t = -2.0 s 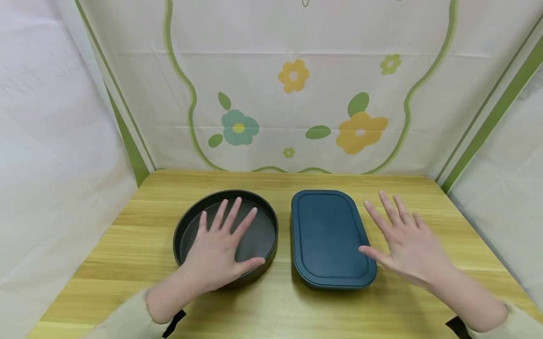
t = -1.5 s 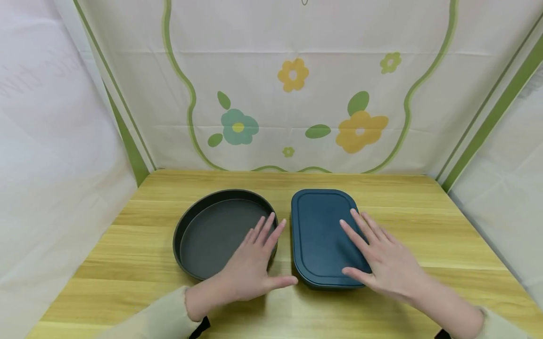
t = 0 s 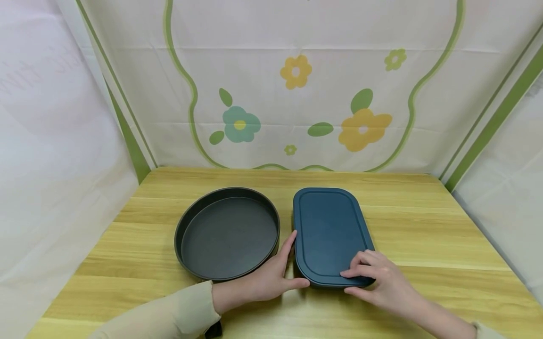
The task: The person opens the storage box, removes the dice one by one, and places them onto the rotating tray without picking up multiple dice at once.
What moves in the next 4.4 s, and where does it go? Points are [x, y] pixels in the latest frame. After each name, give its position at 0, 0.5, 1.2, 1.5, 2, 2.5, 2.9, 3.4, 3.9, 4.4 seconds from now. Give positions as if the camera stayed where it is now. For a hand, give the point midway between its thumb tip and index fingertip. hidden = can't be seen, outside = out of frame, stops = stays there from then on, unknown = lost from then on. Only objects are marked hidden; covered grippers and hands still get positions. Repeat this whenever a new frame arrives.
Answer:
dark teal box lid: [333, 234] [333, 235] [333, 233] [334, 233] [335, 231] [341, 221] [347, 211] [370, 206] [400, 209] [422, 211]
right hand: [344, 289] [344, 287] [344, 286] [349, 282] [353, 276] [362, 258] [368, 246] [385, 228] [420, 221] [458, 222]

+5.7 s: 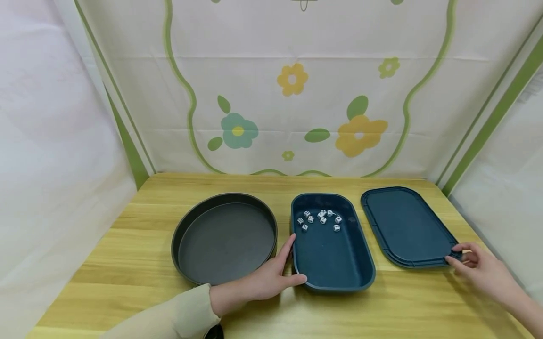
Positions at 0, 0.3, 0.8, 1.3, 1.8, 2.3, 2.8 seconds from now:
left hand: [300, 254] [300, 254] [301, 255] [296, 254] [248, 246] [186, 236] [181, 245]
right hand: [454, 255] [450, 259] [439, 252] [403, 242] [374, 228] [343, 226] [332, 230]

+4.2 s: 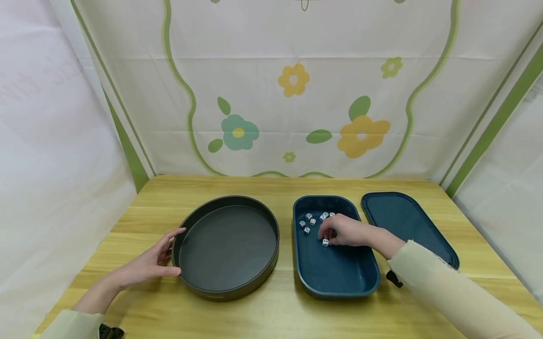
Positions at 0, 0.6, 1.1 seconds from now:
small white die: [326, 242] [323, 237] [292, 219]
right hand: [324, 243] [324, 241] [291, 224]

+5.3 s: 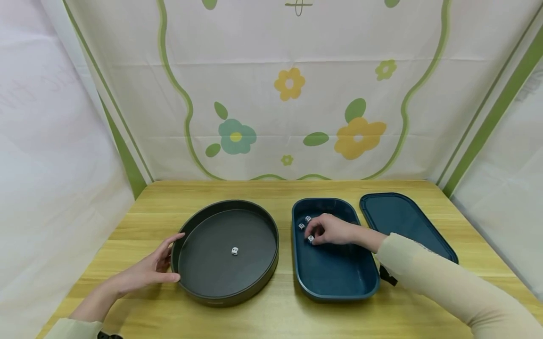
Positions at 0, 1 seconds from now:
small white die: [311, 239] [274, 226]
right hand: [310, 243] [270, 231]

